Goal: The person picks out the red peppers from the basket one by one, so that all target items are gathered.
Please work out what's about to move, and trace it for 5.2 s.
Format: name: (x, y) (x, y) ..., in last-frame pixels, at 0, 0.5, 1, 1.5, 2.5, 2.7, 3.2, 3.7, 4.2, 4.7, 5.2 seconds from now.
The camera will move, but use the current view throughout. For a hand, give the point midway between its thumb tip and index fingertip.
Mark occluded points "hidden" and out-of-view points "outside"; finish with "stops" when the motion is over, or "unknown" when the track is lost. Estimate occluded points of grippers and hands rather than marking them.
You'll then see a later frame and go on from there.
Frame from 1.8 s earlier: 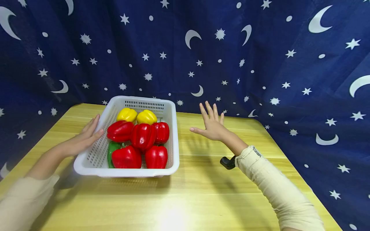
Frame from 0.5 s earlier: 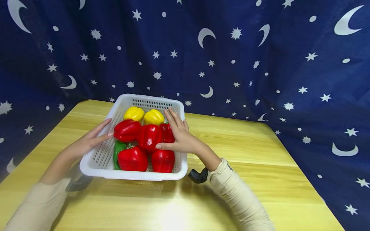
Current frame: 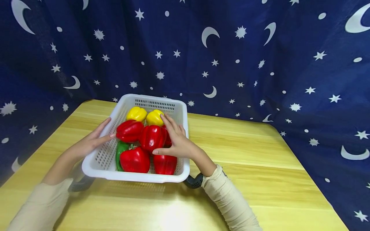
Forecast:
red bell pepper: (153, 139) (153, 139) (153, 139) (152, 139) (158, 133) (160, 131) (174, 126) (190, 120) (196, 120) (201, 123) (201, 128)
right hand: (160, 133) (156, 140) (155, 141) (156, 139) (163, 132) (166, 130) (178, 123) (193, 118) (200, 118) (205, 121) (205, 126)

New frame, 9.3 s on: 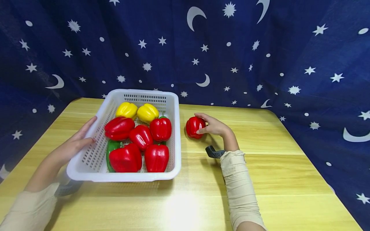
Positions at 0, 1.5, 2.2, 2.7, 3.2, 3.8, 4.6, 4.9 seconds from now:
right hand: (200, 123) (189, 114) (177, 119) (164, 124) (161, 128) stops

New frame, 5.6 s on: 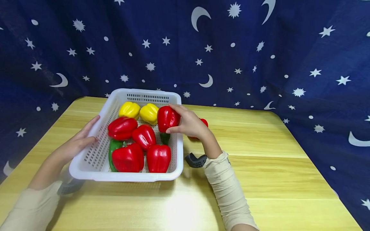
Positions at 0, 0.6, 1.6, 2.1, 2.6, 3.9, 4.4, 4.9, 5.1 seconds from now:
red bell pepper: (168, 119) (175, 116) (200, 113) (211, 114) (220, 117) (221, 128) stops
right hand: (171, 118) (178, 115) (203, 111) (215, 113) (225, 116) (225, 126) stops

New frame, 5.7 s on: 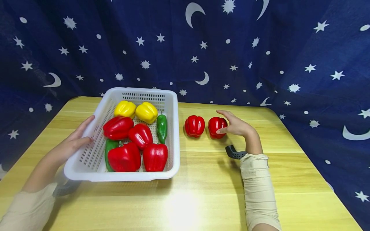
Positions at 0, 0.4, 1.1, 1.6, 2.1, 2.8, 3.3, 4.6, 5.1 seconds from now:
right hand: (222, 122) (220, 120) (208, 117) (198, 114) (183, 113) (164, 119) (156, 135) (153, 156) (154, 155)

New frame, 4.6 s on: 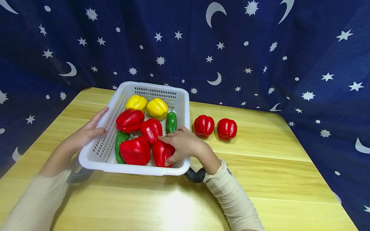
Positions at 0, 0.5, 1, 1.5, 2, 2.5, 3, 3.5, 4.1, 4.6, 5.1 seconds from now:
red bell pepper: (164, 153) (163, 152) (164, 149) (166, 142) (174, 133) (181, 127) (196, 125) (206, 126) (218, 126) (235, 120) (250, 118)
right hand: (165, 152) (165, 152) (166, 147) (167, 141) (176, 131) (185, 126) (201, 124) (211, 125) (224, 125) (242, 118) (257, 117)

